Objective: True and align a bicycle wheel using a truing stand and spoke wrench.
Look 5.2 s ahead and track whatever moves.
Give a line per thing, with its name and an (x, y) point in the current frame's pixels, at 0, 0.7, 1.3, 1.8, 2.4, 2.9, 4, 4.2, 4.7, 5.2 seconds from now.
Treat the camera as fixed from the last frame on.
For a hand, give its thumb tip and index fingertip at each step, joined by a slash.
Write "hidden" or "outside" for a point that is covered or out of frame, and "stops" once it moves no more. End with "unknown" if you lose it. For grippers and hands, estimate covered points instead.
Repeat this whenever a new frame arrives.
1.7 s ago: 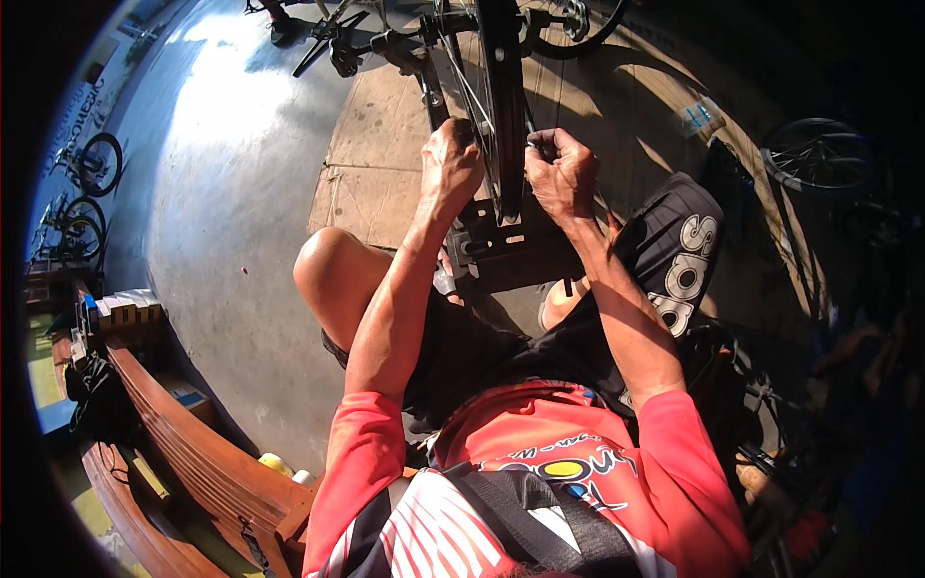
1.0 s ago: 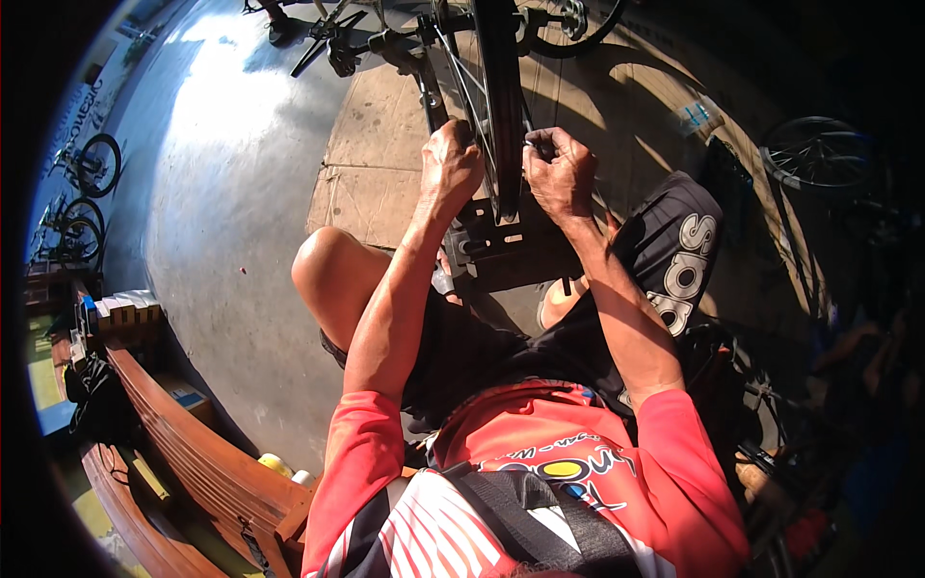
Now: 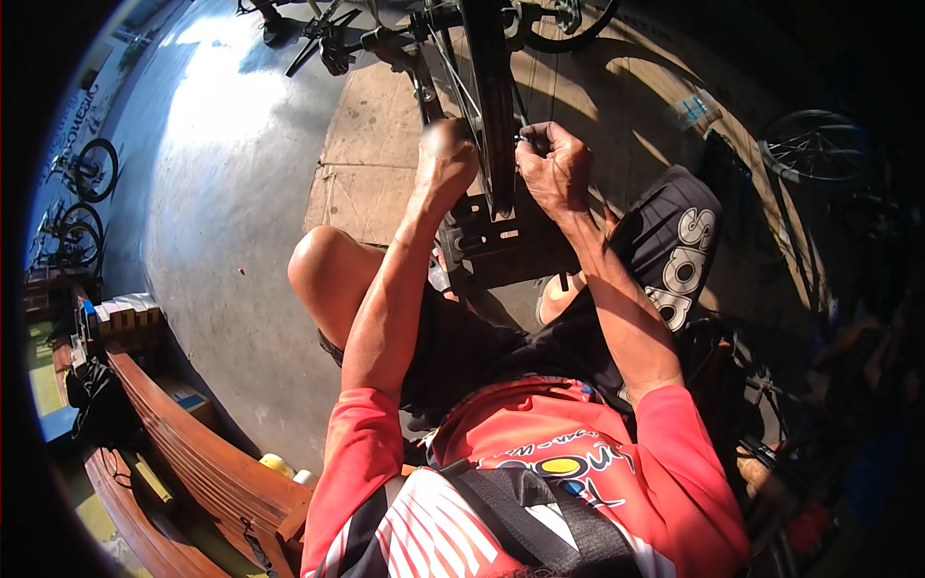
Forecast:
black-rimmed spoked bicycle wheel: (483, 55) (487, 53) (490, 54) (491, 45) (464, 6) (485, 22) (463, 24) (452, 10) (472, 25) (481, 19)
small metal spoke wrench: (526, 140) (532, 140) (537, 142) (542, 151) (524, 161) (506, 170) (516, 157) (512, 160) (506, 168) (500, 175)
left hand: (465, 143)/(470, 141) (461, 130)/(469, 125) (479, 131)/(470, 132) (484, 123)/(481, 128) (486, 131)/(489, 136) (503, 166)/(505, 153) (480, 145)/(472, 146) (484, 140)/(479, 148) (479, 143)/(471, 147) (489, 143)/(477, 157)
right hand: (523, 138)/(525, 134) (525, 139)/(527, 131) (524, 136)/(527, 130) (522, 151)/(526, 142) (504, 174)/(511, 155) (505, 176)/(507, 151) (498, 172)/(500, 161) (490, 172)/(501, 161) (494, 171)/(486, 170) (475, 177)/(481, 170)

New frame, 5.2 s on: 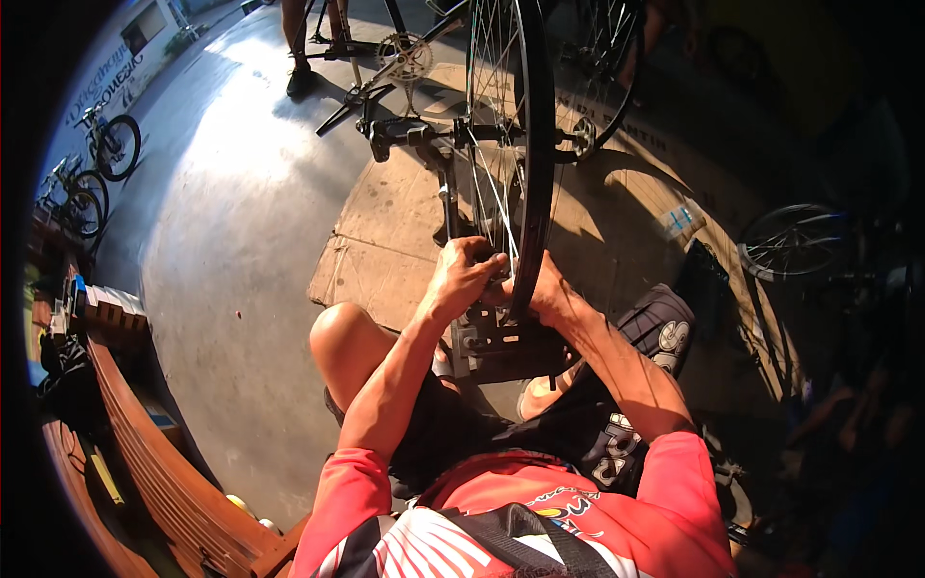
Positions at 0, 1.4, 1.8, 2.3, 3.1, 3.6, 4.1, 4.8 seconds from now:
black-rimmed spoked bicycle wheel: (512, 137) (510, 164) (510, 166) (510, 167) (513, 173) (512, 173) (515, 167) (506, 138)
small metal spoke wrench: (509, 286) (537, 257) (536, 260) (536, 255) (540, 257) (542, 257) (547, 256) hidden
left hand: (501, 254)/(488, 265) (470, 233)/(469, 238) (475, 235)/(475, 237) (476, 234)/(475, 229) (480, 241)/(482, 237) (484, 248)/(483, 250) (501, 247)/(496, 236) (499, 222)/(500, 210)
right hand: (488, 285)/(493, 280) (538, 254)/(531, 243) (538, 257)/(529, 241) (523, 258)/(529, 239) (524, 257)/(531, 240) (524, 257)/(531, 240) (527, 255)/(531, 241) (523, 277)/(508, 270)

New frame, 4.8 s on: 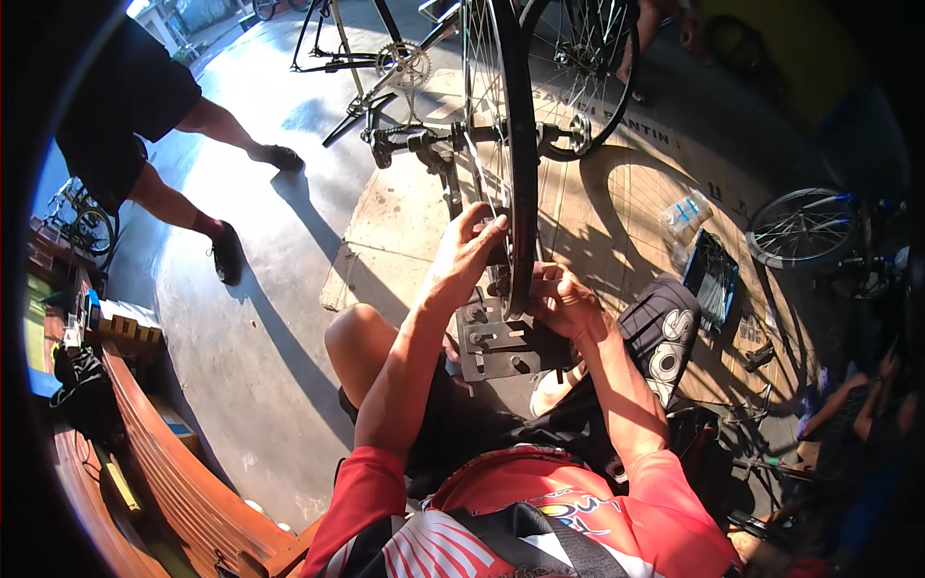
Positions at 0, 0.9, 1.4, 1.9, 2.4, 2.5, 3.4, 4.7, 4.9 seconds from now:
black-rimmed spoked bicycle wheel: (502, 137) (507, 136) (504, 133) (500, 143) (505, 148) (505, 154) (509, 160) stops
left hand: (499, 219)/(501, 208) (504, 223)/(496, 213) (507, 227)/(502, 218) (497, 228)/(507, 161) (500, 238)/(507, 187) (489, 249)/(506, 210) (472, 240)/(483, 225) (481, 237)/(482, 216) (487, 239)/(487, 221)
right hand: (526, 272)/(511, 266) (513, 280)/(514, 280) (512, 258)/(520, 267) (532, 252)/(537, 244) stops

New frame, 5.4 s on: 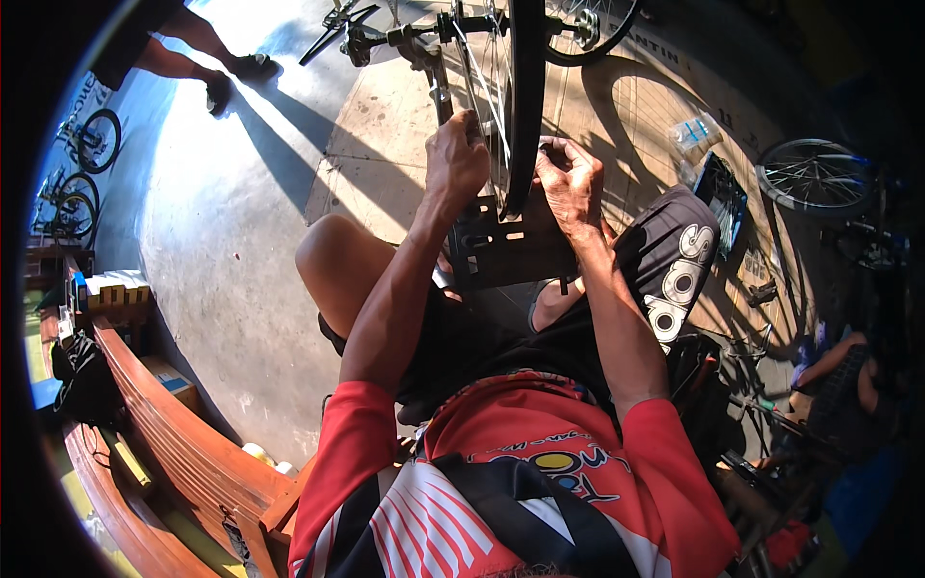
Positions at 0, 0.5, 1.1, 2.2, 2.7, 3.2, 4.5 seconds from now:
black-rimmed spoked bicycle wheel: (510, 58) (508, 47) (507, 35) (513, 56) (517, 55) (513, 37) (520, 57)
small metal spoke wrench: (549, 153) (555, 154) (558, 156) (556, 156) (560, 157) (547, 185) (505, 176)
left hand: (481, 130)/(479, 120) (472, 132)/(479, 120) (476, 133)/(479, 117) (482, 138)/(479, 122) (488, 140)/(484, 133) (503, 124)/(508, 123) (498, 113)/(496, 126)
right hand: (528, 148)/(536, 145) (531, 149)/(538, 145) (532, 148)/(537, 147) (531, 147)/(536, 146) (530, 144)/(541, 138) (527, 185)/(515, 174) (493, 169)/(513, 169)

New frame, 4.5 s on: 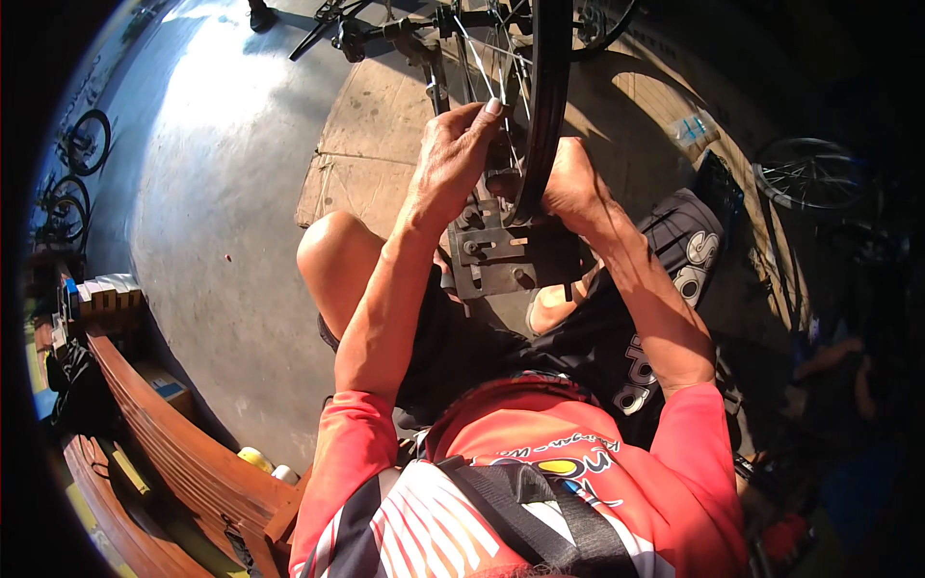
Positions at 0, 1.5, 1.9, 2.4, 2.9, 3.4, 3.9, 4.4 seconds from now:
black-rimmed spoked bicycle wheel: (526, 55) (512, 30) (510, 52) (508, 55) (507, 55) (503, 58) (501, 61) (514, 51)
small metal spoke wrench: (509, 179) (506, 173) (545, 146) (541, 147) (539, 147) (540, 147) (541, 150) (555, 153)
left hand: (502, 114)/(499, 126) (486, 112)/(485, 86) (467, 139)/(480, 133) (459, 133)/(470, 127) (464, 131)/(474, 130) (467, 129)/(472, 131) (465, 134)/(468, 125) (489, 146)/(499, 132)
right hand: (497, 172)/(517, 172) (508, 166)/(519, 159) (532, 149)/(538, 139) (528, 150)/(536, 143) (527, 151)/(532, 146) (529, 151)/(534, 146) (527, 151)/(532, 147) (530, 151)/(534, 137)

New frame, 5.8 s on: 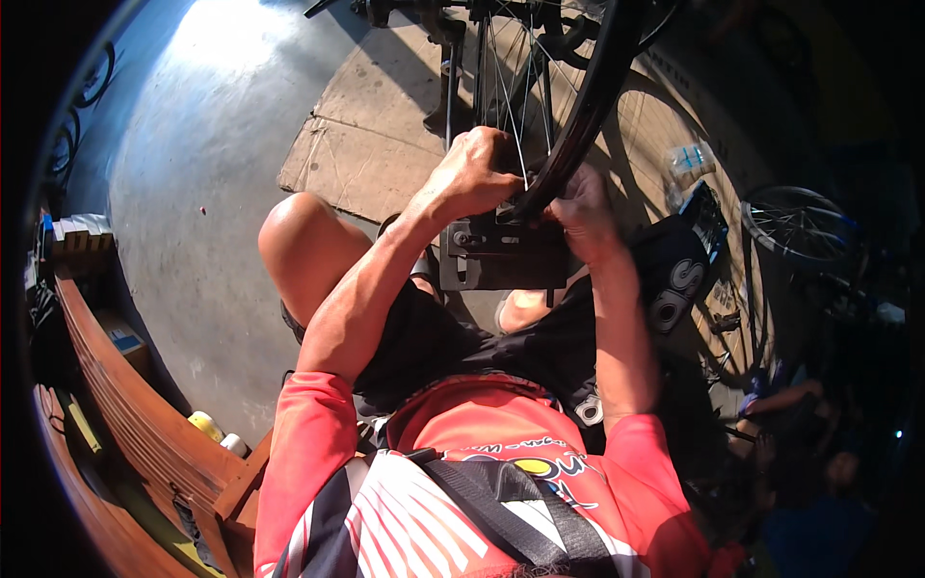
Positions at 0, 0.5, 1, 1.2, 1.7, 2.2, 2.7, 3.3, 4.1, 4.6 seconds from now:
black-rimmed spoked bicycle wheel: (561, 51) (564, 44) (560, 46) (558, 48) (489, 4) (541, 29) (542, 47) stops
small metal spoke wrench: hidden (534, 172) (523, 182) (519, 174) (535, 165) (550, 158) (562, 152) stops
left hand: (528, 175)/(505, 150) (502, 143)/(508, 122) (512, 137)/(505, 128) (515, 129)/(508, 128) (459, 127)/(458, 109) (498, 106)/(485, 108) (491, 134)/(483, 117) (480, 136)/(477, 111) (479, 133)/(479, 107) (479, 128)/(478, 102)
right hand: (538, 194)/(534, 171) (543, 176)/(547, 163) (539, 181)/(530, 159) (543, 170)/(518, 152) (499, 168)/(493, 165) (489, 181)/(499, 172) (539, 150)/(541, 138) stops

